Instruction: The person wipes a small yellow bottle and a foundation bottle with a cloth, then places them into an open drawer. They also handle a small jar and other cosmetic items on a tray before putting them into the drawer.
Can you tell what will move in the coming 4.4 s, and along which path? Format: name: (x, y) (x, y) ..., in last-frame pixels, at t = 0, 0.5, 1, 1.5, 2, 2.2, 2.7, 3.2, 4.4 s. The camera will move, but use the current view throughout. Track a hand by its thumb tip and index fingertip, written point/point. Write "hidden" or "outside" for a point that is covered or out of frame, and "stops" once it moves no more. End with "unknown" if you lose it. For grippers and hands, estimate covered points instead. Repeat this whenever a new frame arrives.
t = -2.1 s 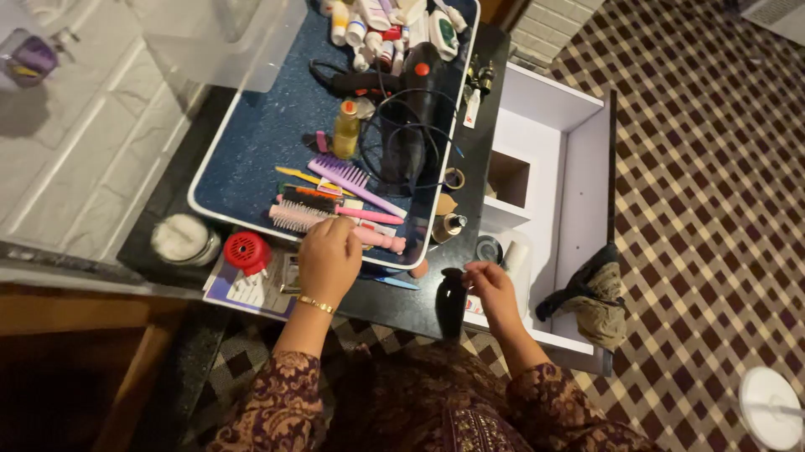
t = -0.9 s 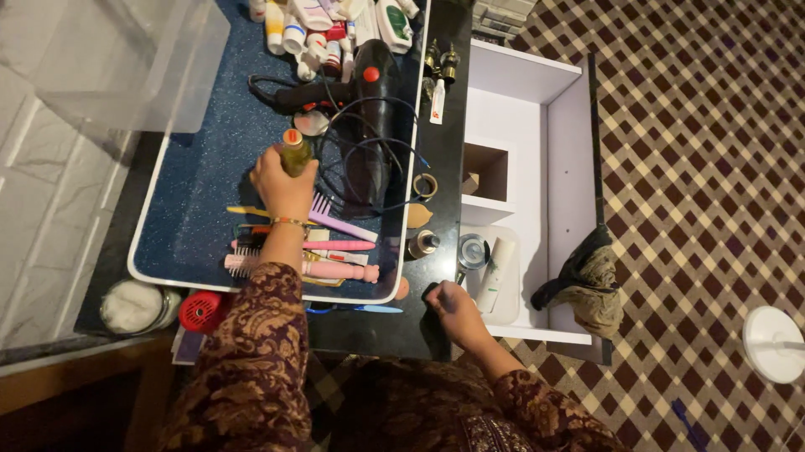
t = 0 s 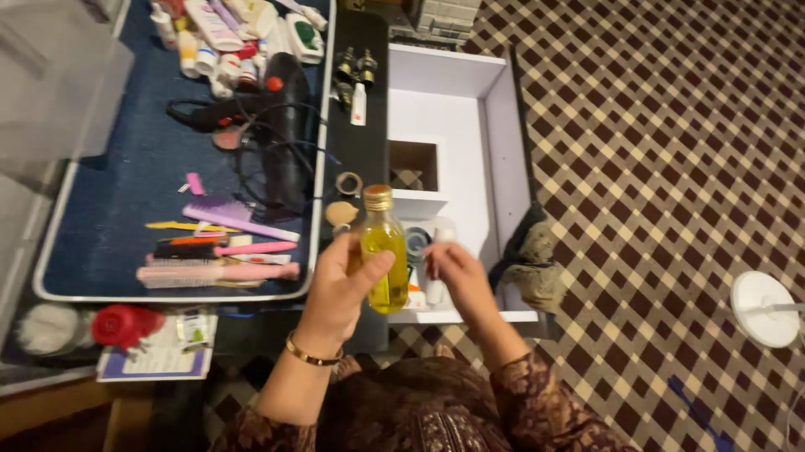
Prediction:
small yellow oil bottle: (384, 255) (638, 327) (619, 327) (633, 326) (644, 320) (666, 314) (724, 323) (646, 334) (606, 397)
beige and black cloth: (531, 261) (531, 261) (531, 261) (576, 275) (661, 283) (626, 278) (648, 295) (686, 306) (623, 344)
left hand: (383, 258)/(380, 233) (613, 333)/(595, 306) (599, 325)/(577, 302) (599, 321)/(584, 303) (604, 311)/(596, 297) (625, 306)/(611, 287) (671, 307)/(662, 293) (603, 313)/(602, 298) (573, 368)/(562, 357)
right hand: (436, 256)/(425, 254) (647, 282)/(625, 278) (570, 285)/(567, 276) (628, 263)/(616, 272) (721, 273)/(692, 254) (653, 279)/(647, 267) (701, 288)/(686, 270) (793, 303)/(770, 291) (667, 299)/(636, 287)

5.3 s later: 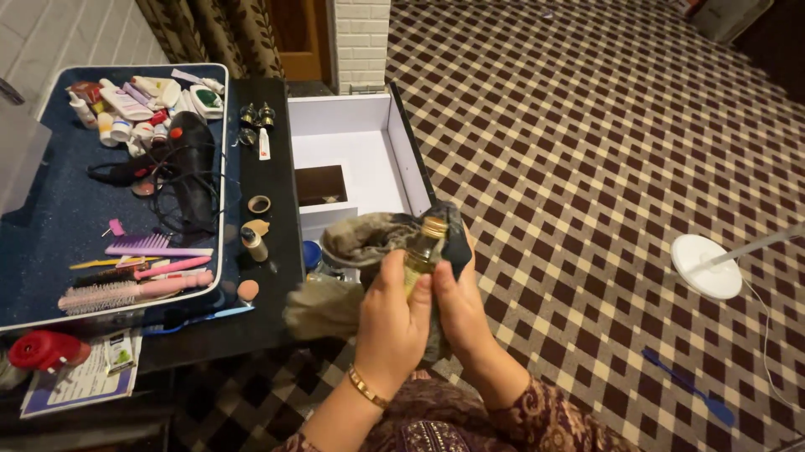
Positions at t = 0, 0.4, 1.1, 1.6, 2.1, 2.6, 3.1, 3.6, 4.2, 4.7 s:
small yellow oil bottle: (421, 260) (416, 295) (429, 271) (429, 247) (406, 285) (399, 258) (420, 261) (412, 249) (432, 271) (388, 236)
beige and black cloth: (365, 270) (444, 315) (449, 303) (432, 311) (430, 330) (402, 337) (432, 356) (422, 338) (438, 353) (422, 332)
left hand: (424, 273)/(403, 245) (405, 272)/(427, 299) (431, 303)/(426, 276) (426, 298)/(402, 251) (428, 232)/(431, 243) (362, 194)/(384, 215) (444, 241)/(435, 240) (405, 219)/(381, 212) (449, 240)/(430, 237) (415, 221)/(397, 217)
right hand: (440, 262)/(438, 222) (435, 245)/(427, 249) (447, 224)/(439, 231) (420, 247)/(416, 241) (397, 291)/(398, 251) (406, 279)/(417, 253) (436, 244)/(412, 246) (478, 234)/(424, 233) (461, 248)/(440, 242) (452, 240)/(425, 245)

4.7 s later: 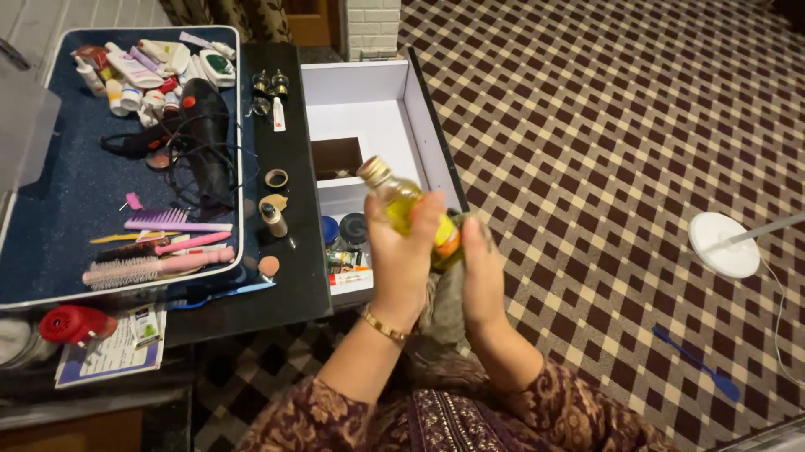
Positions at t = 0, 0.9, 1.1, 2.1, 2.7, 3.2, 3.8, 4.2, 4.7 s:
small yellow oil bottle: (413, 216) (458, 257) (498, 230) (583, 147) (586, 155) (599, 131) (618, 113) (623, 124) (603, 124)
beige and black cloth: (444, 314) (475, 302) (507, 277) (577, 229) (591, 212) (574, 236) (586, 221) (592, 227) (578, 232)
left hand: (444, 201)/(424, 197) (455, 207)/(478, 219) (515, 257)/(505, 240) (577, 187)/(553, 149) (594, 88)/(588, 105) (634, 64)/(627, 79) (659, 51)/(642, 60) (654, 68)/(639, 77) (578, 72)/(574, 87)
right hand: (477, 221)/(448, 226) (480, 206)/(467, 211) (515, 189)/(505, 197) (577, 149)/(563, 151) (606, 176)/(575, 140) (608, 132)/(571, 142) (639, 110)/(603, 127) (637, 108)/(598, 119) (630, 114)/(581, 128)

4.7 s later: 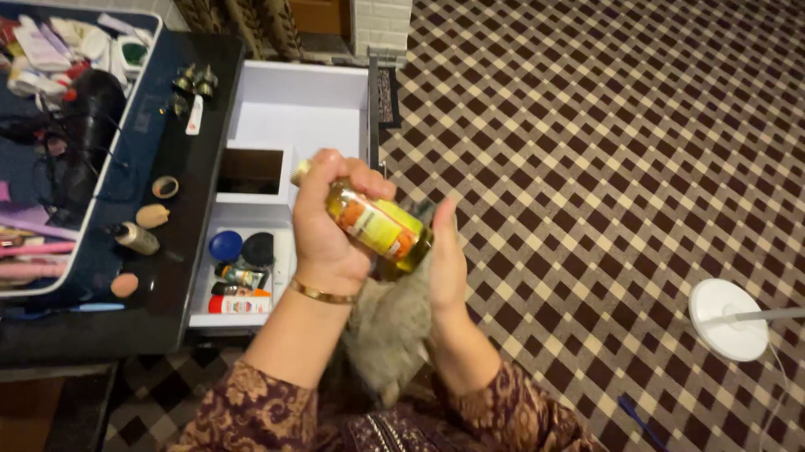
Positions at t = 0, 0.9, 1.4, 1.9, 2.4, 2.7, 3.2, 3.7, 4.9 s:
small yellow oil bottle: (371, 222) (298, 286) (233, 301) (86, 334) outside outside outside (29, 374) outside
beige and black cloth: (390, 326) (364, 265) (346, 287) stops
left hand: (333, 156)/(337, 172) (263, 234)/(265, 245) (175, 245)/(190, 237) (17, 323)/(90, 277) outside outside outside outside/(28, 321) outside
right hand: (454, 202)/(394, 210) (351, 302)/(349, 284) (263, 334)/(271, 305) (102, 395)/(129, 327) outside/(72, 356) outside/(61, 363) outside/(78, 365) (40, 451)/(102, 347) outside/(68, 352)

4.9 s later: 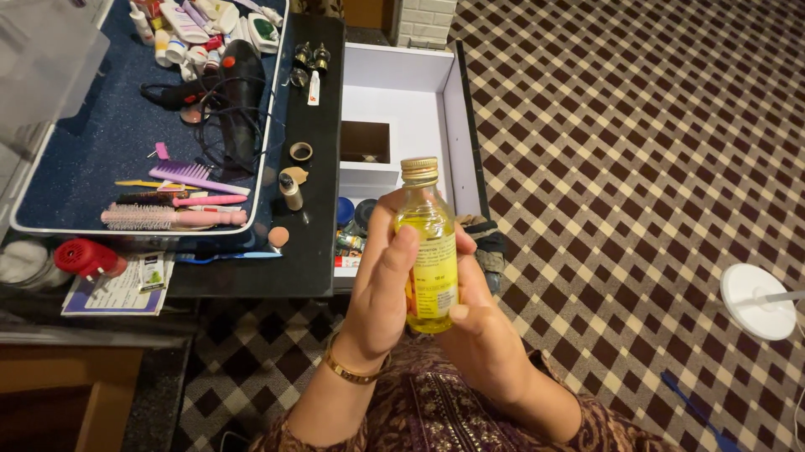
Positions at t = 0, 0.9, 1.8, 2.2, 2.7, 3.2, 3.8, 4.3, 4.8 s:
small yellow oil bottle: (426, 251) (408, 266) (408, 265) (411, 265) (414, 264) (443, 279) (446, 242) (387, 238) (370, 231)
left hand: (403, 231)/(435, 202) (387, 250)/(414, 214) (387, 249)/(411, 205) (393, 249)/(415, 210) (393, 250)/(417, 211) (458, 307)/(422, 243) (343, 271)/(319, 266) (356, 293)/(325, 275) (357, 298)/(323, 279)
right hand: (460, 306)/(424, 238) (428, 325)/(410, 256) (443, 325)/(407, 264) (439, 324)/(406, 260) (462, 307)/(413, 268) (470, 281)/(467, 239) (466, 241)/(467, 225) (396, 240)/(390, 227) (381, 232)/(379, 221)

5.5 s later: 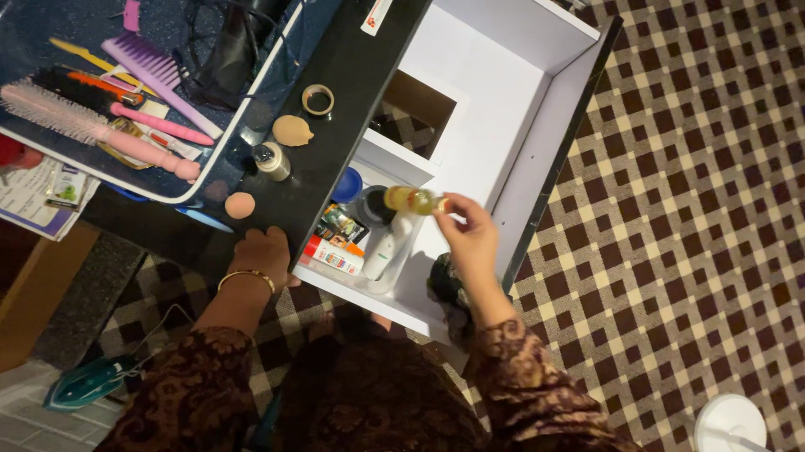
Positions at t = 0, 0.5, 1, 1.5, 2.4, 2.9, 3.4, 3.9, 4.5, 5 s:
small yellow oil bottle: (413, 201) (432, 277) (419, 288) (440, 240) (425, 188) (423, 193) (423, 192) (421, 179) stops
left hand: (298, 286)/(269, 245) (297, 284)/(268, 243) (298, 286)/(272, 249) (295, 282)/(268, 242) (294, 277)/(265, 233) (296, 281)/(266, 235) (294, 280)/(267, 239) (293, 277)/(270, 240) (294, 268)/(272, 230) (218, 276)/(203, 267)
right hand: (436, 214)/(444, 197) (451, 283)/(452, 268) (428, 299)/(434, 287) (452, 248)/(462, 239) (433, 193)/(437, 178) (427, 205)/(431, 192) (427, 203)/(434, 184) (434, 201)/(445, 183) (415, 213)/(417, 208) (273, 204)/(286, 180)

